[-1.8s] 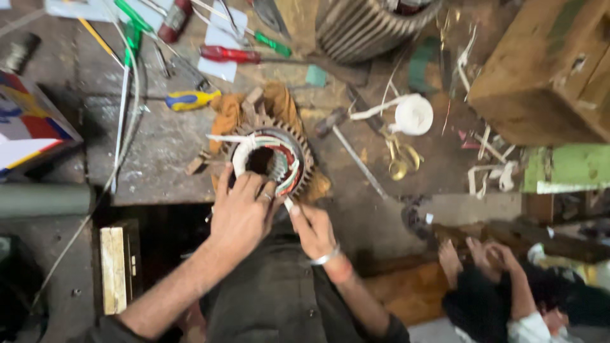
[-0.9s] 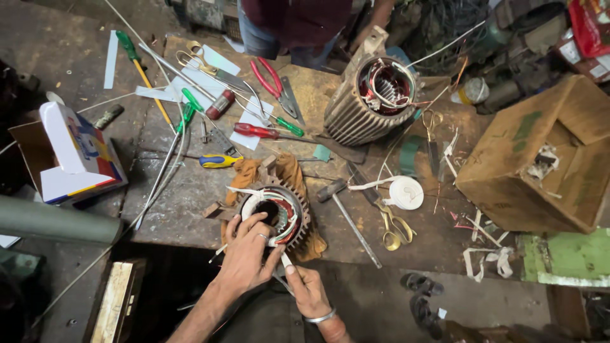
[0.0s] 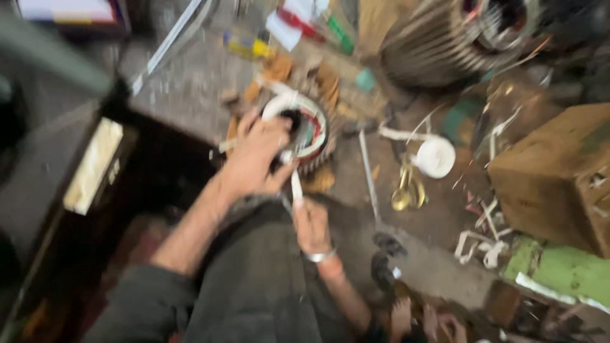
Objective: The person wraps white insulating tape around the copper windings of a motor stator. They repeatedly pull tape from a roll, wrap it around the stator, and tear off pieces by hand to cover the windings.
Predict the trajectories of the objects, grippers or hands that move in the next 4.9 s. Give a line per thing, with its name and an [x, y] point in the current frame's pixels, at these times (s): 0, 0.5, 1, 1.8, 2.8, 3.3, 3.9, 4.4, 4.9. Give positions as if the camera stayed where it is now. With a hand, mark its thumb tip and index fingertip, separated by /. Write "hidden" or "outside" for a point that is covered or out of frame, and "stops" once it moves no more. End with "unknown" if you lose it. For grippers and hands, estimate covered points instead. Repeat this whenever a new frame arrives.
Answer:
white insulating tape strip: [296, 187] [297, 211] [288, 219] [279, 231] [310, 258] [392, 262] [348, 220] [303, 224] [292, 214]
left hand: [296, 166]/[287, 147] [290, 197]/[298, 149] [290, 195]/[290, 178] [270, 203]/[280, 206] [268, 219]/[274, 215] [276, 266]/[281, 241] [299, 231]/[301, 210] [305, 229]/[308, 223] [305, 246]/[305, 238]
right hand: [296, 201]/[299, 221] [301, 211]/[289, 229] [282, 229]/[271, 248] [278, 248]/[275, 244] [339, 308]/[356, 299] [564, 239]/[558, 248] [433, 227]/[433, 225] [312, 262]/[284, 261] [404, 209]/[400, 216]

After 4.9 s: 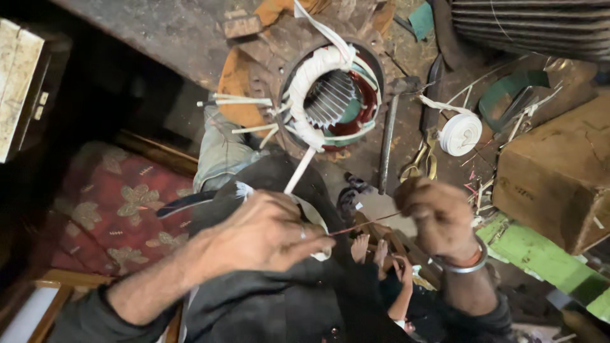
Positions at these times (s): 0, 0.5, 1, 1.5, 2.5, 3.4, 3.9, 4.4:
white insulating tape strip: [307, 205] [299, 191] [315, 224] [334, 219] [309, 141] [309, 176] [308, 183] [359, 156]
thin copper wire needle: [367, 223] [350, 236] [419, 211] hidden hidden hidden hidden hidden
left hand: [321, 248]/[321, 238] [332, 261]/[329, 241] [309, 258]/[305, 242] [309, 216]/[304, 199] [306, 176]/[300, 161] [253, 171]/[262, 143] [326, 229]/[291, 211] [561, 127]/[559, 95]
right hand: [426, 203]/[420, 209] [386, 212]/[391, 205] [382, 177]/[403, 155] [358, 147]/[353, 129] [355, 133]/[342, 112] [475, 154]/[497, 149] [299, 172]/[311, 156] [327, 166]/[334, 162]

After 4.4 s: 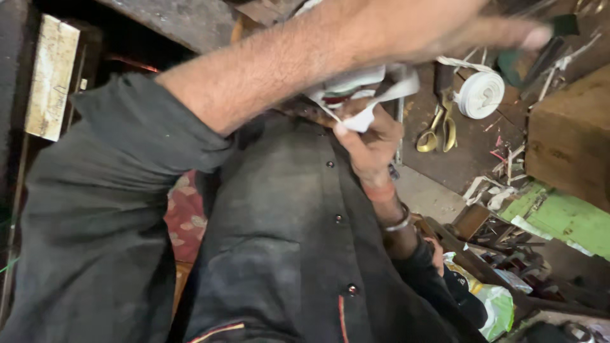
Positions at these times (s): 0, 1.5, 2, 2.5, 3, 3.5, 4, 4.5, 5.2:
white insulating tape strip: [367, 112] [358, 91] [356, 78] [352, 75] [373, 102] [359, 112] [340, 74] [336, 88] [307, 91]
left hand: [565, 34]/[566, 5] [310, 121]/[299, 117] [319, 128]/[325, 105] [309, 120]/[326, 105] [313, 125]/[327, 111] [313, 125]/[330, 114] [318, 119]/[322, 110] [324, 127]/[321, 115] [274, 143]/[300, 130]
right hand: [336, 125]/[342, 121] [344, 106]/[355, 100] [340, 100]/[345, 87] [343, 94]/[350, 76] [355, 132]/[361, 134] [366, 145]/[379, 154] [350, 93]/[358, 89] [349, 105]/[357, 103] [339, 128]/[331, 113]

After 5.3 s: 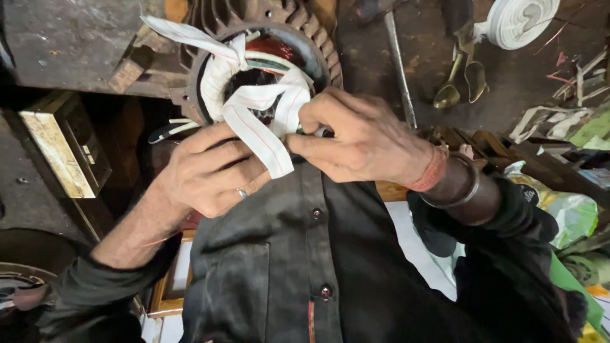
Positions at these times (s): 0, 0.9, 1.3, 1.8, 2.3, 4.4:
white insulating tape strip: [265, 114] [285, 105] [287, 117] [362, 129] [311, 116] [315, 185]
left hand: [260, 170]/[273, 160] [281, 131]/[267, 108] [278, 128]/[240, 100] [279, 127]/[237, 97] [282, 121]/[275, 116] [307, 149]/[286, 131]
right hand: [311, 145]/[295, 141] [322, 155]/[333, 150] [303, 159]/[319, 133] [422, 177]/[430, 174] [320, 122]/[325, 110] [354, 161]/[333, 178]

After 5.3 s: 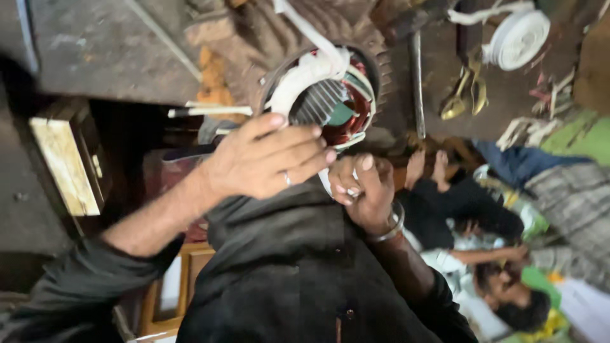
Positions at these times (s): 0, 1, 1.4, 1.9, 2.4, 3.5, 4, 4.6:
white insulating tape strip: [327, 179] [326, 178] [320, 177] [315, 197] [315, 206] [312, 197] [319, 210] [298, 210]
left hand: [315, 154]/[336, 150] [313, 157]/[342, 148] [313, 181]/[332, 149] [294, 178]/[316, 179] [304, 219]/[312, 209] [298, 194]/[300, 191] [321, 224]/[316, 211] [290, 230]/[297, 216]
right hand: [369, 155]/[358, 187] [355, 156]/[343, 182] [366, 189]/[346, 205] [327, 230]/[319, 230] [337, 234]/[327, 225] [322, 233]/[323, 232] [325, 239]/[334, 243] [318, 225]/[315, 224]

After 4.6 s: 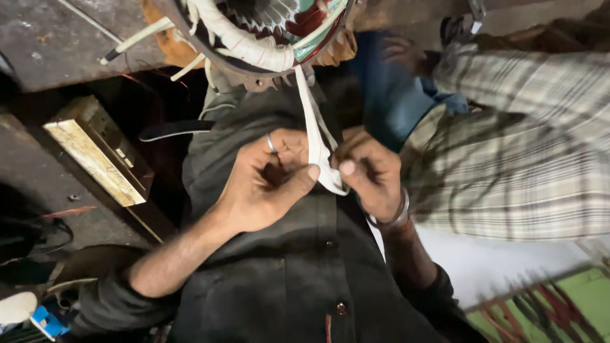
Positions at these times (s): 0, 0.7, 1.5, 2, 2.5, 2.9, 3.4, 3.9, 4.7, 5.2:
white insulating tape strip: [319, 148] [332, 113] [348, 110] [324, 112] [309, 106] [304, 83] [313, 80] [308, 91] [292, 90] [271, 81]
left hand: [314, 173]/[318, 154] [339, 160]/[333, 148] [307, 118]/[320, 81] [291, 117]/[305, 83] [274, 115]/[284, 81] [266, 94]/[269, 80] [296, 88]/[287, 77] [289, 98]/[293, 91] [273, 97]/[286, 83] [251, 102]/[273, 102]
right hand: [350, 161]/[348, 161] [344, 87]/[332, 91] [355, 105]/[339, 96] [338, 96]/[340, 86] [325, 79]/[311, 68] [329, 78]/[312, 69] [337, 88]/[330, 82] [325, 95]/[318, 89] [304, 100]/[303, 91] [278, 109]/[269, 98]

